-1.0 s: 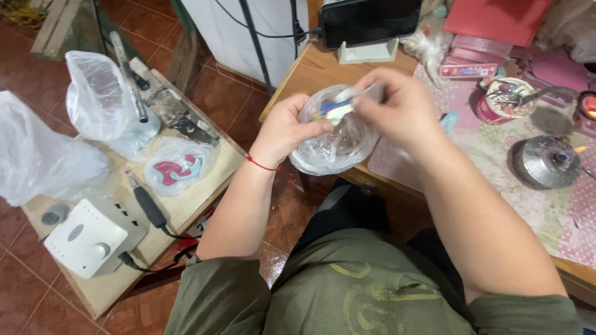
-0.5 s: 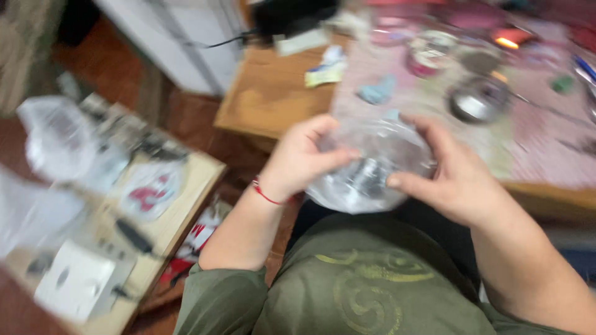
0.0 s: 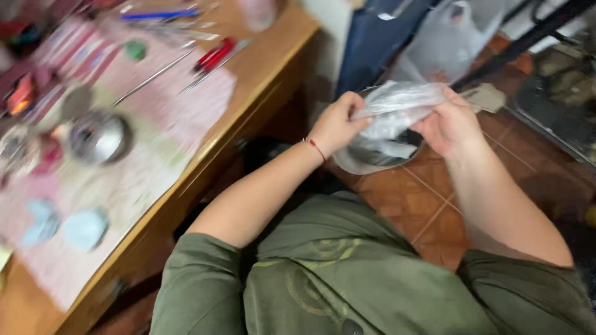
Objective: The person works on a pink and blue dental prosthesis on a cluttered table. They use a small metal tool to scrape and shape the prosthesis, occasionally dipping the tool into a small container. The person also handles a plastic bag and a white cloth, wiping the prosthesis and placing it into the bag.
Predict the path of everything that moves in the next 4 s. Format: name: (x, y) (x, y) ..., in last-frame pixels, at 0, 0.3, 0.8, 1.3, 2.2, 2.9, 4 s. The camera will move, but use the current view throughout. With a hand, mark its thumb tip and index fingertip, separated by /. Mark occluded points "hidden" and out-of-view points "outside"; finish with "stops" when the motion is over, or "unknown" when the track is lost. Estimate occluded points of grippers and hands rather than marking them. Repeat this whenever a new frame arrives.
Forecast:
clear plastic bag: (396, 110) (394, 104) (385, 125) (386, 123) (158, 298) outside outside
left hand: (366, 123)/(360, 111) (370, 89)/(373, 88) (369, 136)/(363, 140) (371, 148)/(364, 147) outside/(128, 321) outside outside
right hand: (420, 96)/(420, 91) (415, 111)/(414, 105) (391, 143)/(396, 142) (377, 146)/(382, 143) (212, 301)/(184, 283) outside outside

